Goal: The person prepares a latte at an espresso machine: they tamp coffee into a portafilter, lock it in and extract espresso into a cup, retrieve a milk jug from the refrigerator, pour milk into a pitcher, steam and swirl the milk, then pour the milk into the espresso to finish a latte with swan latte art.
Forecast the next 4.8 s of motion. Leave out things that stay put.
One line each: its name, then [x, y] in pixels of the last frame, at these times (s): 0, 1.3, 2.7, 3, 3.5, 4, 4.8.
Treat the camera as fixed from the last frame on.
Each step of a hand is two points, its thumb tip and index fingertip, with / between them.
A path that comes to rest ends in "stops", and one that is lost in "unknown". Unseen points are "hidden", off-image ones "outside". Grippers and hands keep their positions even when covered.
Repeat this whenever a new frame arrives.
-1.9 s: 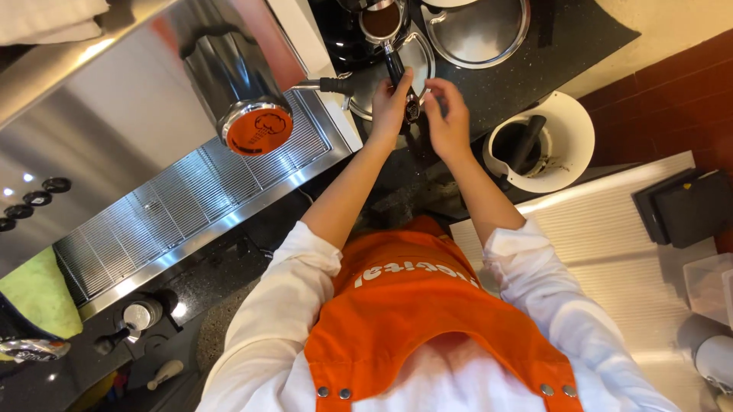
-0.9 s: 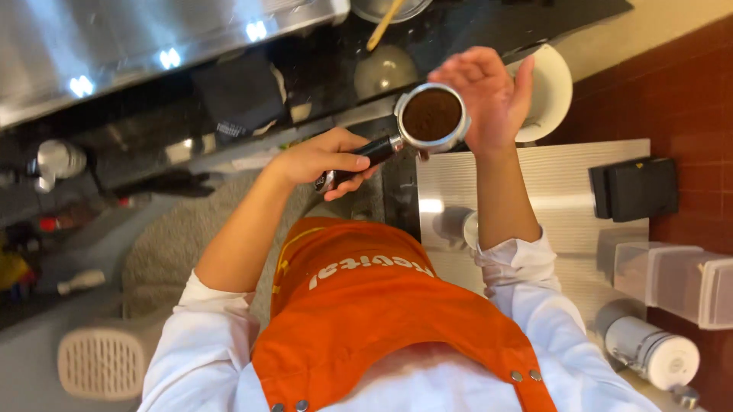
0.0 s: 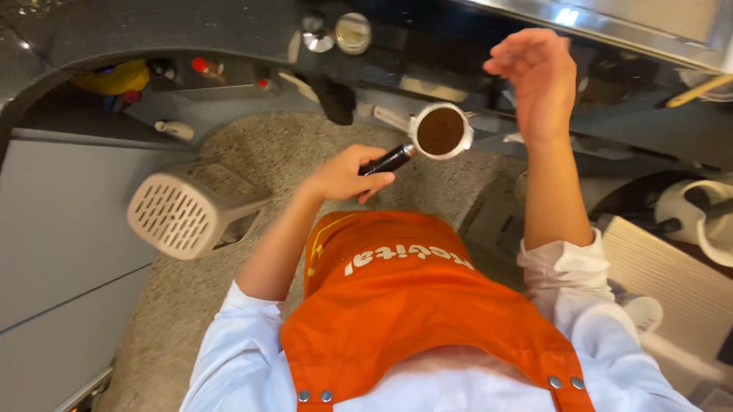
black-handled portafilter: [412, 148] [329, 109] [327, 104] stops
round steel coffee distributor: [353, 32] [330, 68] [344, 62] [349, 42] [353, 38] stops
steel tamper with black handle: [316, 34] [316, 34] [316, 34] [316, 34] [327, 42] [329, 76] [337, 85]
left hand: [390, 181]/[382, 181] [328, 135]/[323, 145] [323, 128]/[320, 136] [322, 122]/[321, 140] [319, 116]/[316, 138] stops
right hand: [561, 43]/[508, 48] [334, 95]/[323, 49] [352, 84]/[337, 49] [349, 56]/[335, 15] [348, 61]/[343, 34] [347, 92]/[337, 65] [346, 96]/[347, 78]

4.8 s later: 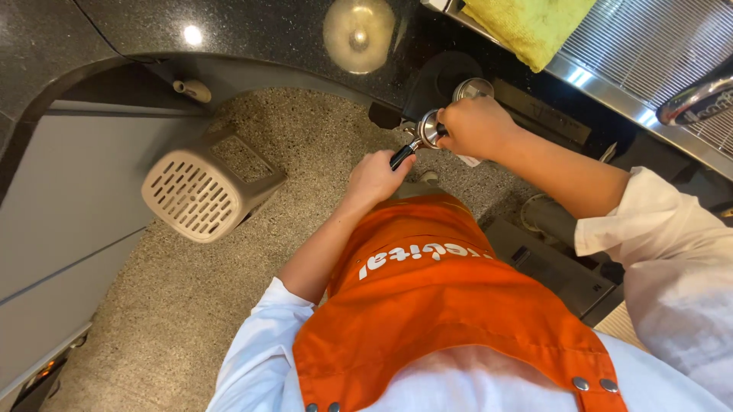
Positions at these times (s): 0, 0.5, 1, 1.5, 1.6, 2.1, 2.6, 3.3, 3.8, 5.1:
black-handled portafilter: [416, 143] [415, 139] [416, 137] [422, 144] [423, 160] [549, 150] outside outside outside outside
steel tamper with black handle: [434, 129] [437, 127] [441, 126] [435, 86] [442, 79] stops
white coffee cup: hidden hidden hidden hidden hidden [633, 369] [633, 369] [633, 369] [633, 369] [604, 348]
left hand: [414, 158]/[396, 173] [414, 155]/[396, 173] [414, 155]/[397, 171] [420, 172]/[410, 182] [430, 179]/[414, 186] [521, 195]/[510, 181] [627, 174]/[630, 103] [687, 148]/[697, 91] outside [647, 357]/[628, 352]
right hand: [443, 146]/[446, 124] [446, 132]/[474, 108] [454, 139]/[454, 107] [432, 94]/[437, 58] [424, 119]/[424, 91] [521, 202]/[512, 172] [707, 145]/[705, 132] outside outside [593, 361]/[589, 358]

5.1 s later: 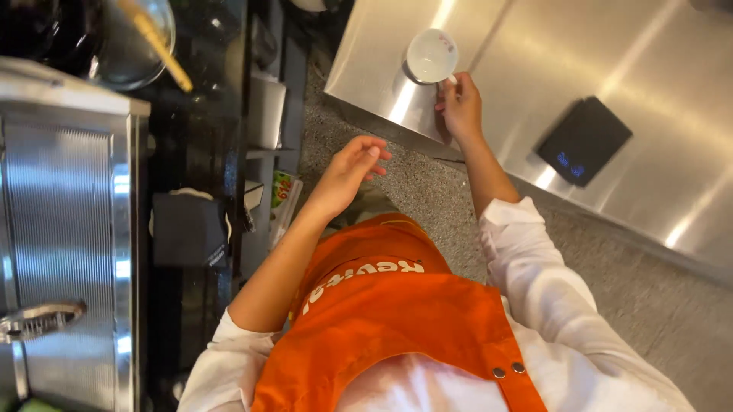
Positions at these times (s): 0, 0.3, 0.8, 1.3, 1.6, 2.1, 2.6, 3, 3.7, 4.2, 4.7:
black-handled portafilter: [40, 320] [40, 320] [40, 320] [40, 320] [40, 320] [40, 320] [37, 311] [33, 309] [23, 320] [10, 331] [10, 331]
white coffee cup: [432, 56] [377, 70] [147, 187] [55, 224] [33, 262] [32, 265] [25, 284] [21, 280] [14, 274] [16, 289] [20, 297]
left hand: [374, 150]/[384, 148] [280, 187]/[271, 166] outside outside [68, 362]/[26, 371] [41, 344]/[49, 312] [25, 284]/[54, 284] [25, 275]/[53, 274] [19, 305]/[46, 270] [18, 365]/[11, 320] [23, 378]/[31, 320]
right hand: [447, 80]/[448, 78] [394, 103]/[391, 103] [170, 169]/[189, 171] [80, 201]/[103, 199] [49, 237]/[75, 230] [36, 232]/[65, 234] [3, 239]/[34, 240] [9, 230]/[46, 227] outside/[22, 227] outside/[17, 246] [10, 253]/[41, 249]

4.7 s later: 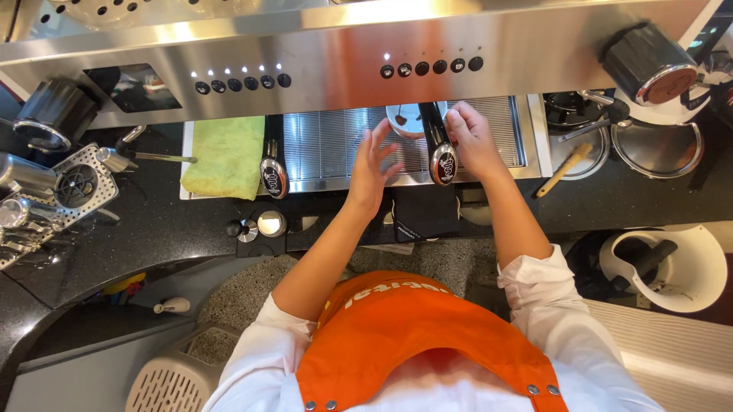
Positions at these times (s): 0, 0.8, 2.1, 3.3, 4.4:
white coffee cup: [413, 119] [413, 131] [411, 134] hidden hidden
stainless steel refrigerator door: hidden hidden hidden [527, 390] [477, 322]
left hand: [366, 134]/[387, 121] [373, 148]/[391, 141] [359, 195]/[382, 189] [453, 374]/[452, 382] [453, 319]/[485, 322]
right hand: [450, 114]/[449, 129] [444, 135]/[435, 134] [507, 176]/[501, 165] outside [439, 370]/[440, 361]

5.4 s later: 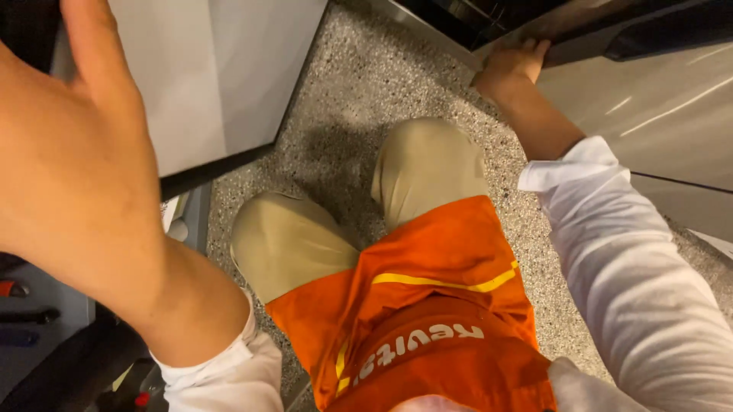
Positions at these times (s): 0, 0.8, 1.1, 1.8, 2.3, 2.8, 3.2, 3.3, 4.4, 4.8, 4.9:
stainless steel refrigerator door: [195, 92] [432, 4] outside [286, 60] outside hidden hidden hidden hidden outside outside
stainless steel refrigerator door: [641, 103] [628, 231] [705, 276] [705, 276] [705, 276] outside hidden hidden hidden outside outside
white plastic milk jug: hidden hidden hidden [570, 88] outside outside outside outside outside stops
left hand: [78, 42]/[19, 85] [430, 82]/[388, 20] [458, 88]/[434, 7] [432, 221]/[440, 178] [515, 253]/[505, 224] [615, 284]/[569, 247] outside outside unknown
right hand: [476, 83]/[498, 50] [488, 133]/[491, 142] [554, 66]/[543, 80] [626, 87]/[616, 88] outside unknown

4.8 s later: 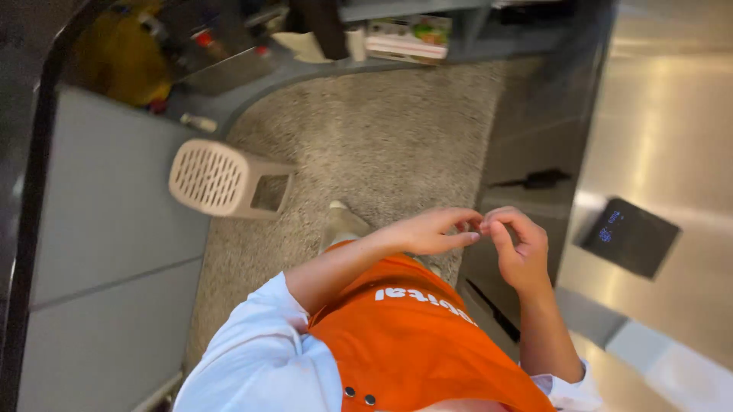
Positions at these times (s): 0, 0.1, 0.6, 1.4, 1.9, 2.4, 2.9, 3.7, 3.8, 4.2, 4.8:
white plastic milk jug: [676, 372] [676, 372] [676, 372] [676, 372] [676, 372] [676, 372] [676, 372] [676, 372] [676, 372] [676, 372] [671, 355]
small steel milk pitcher: hidden hidden hidden outside outside outside [394, 46] [659, 193] [673, 227] [705, 253] hidden
left hand: [473, 241]/[482, 226] [425, 213]/[433, 198] [250, 89]/[261, 84] outside outside outside [382, 75]/[413, 31] [641, 206]/[686, 185] [658, 234]/[698, 214] [681, 261]/outside outside
right hand: [491, 223]/[490, 226] [438, 186]/[438, 185] [266, 76]/[267, 80] outside outside [278, 12]/[294, 4] [386, 84]/[408, 77] [568, 218]/[609, 236] [576, 235]/[619, 252] [599, 263]/[637, 272] [688, 364]/[672, 373]

